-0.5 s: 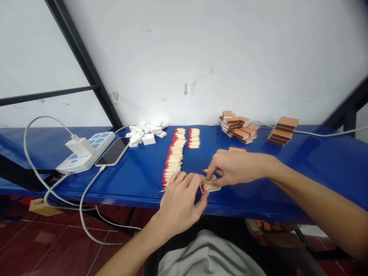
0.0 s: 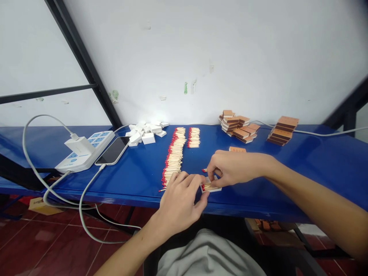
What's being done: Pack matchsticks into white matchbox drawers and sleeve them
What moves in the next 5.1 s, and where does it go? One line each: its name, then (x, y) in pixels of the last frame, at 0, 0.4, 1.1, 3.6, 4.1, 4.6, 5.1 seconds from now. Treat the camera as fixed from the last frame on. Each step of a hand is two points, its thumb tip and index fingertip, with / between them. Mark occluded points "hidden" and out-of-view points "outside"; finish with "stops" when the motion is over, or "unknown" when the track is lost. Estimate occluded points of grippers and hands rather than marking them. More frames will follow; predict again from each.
single red-tipped matchstick: (208, 170) (210, 170) (214, 170) (196, 147) stops
right hand: (212, 184)/(217, 188) (212, 177)/(211, 176) (219, 172)/(220, 173) (197, 148)/(196, 149) (199, 151)/(199, 153) (198, 152)/(197, 152) (198, 151)/(193, 151)

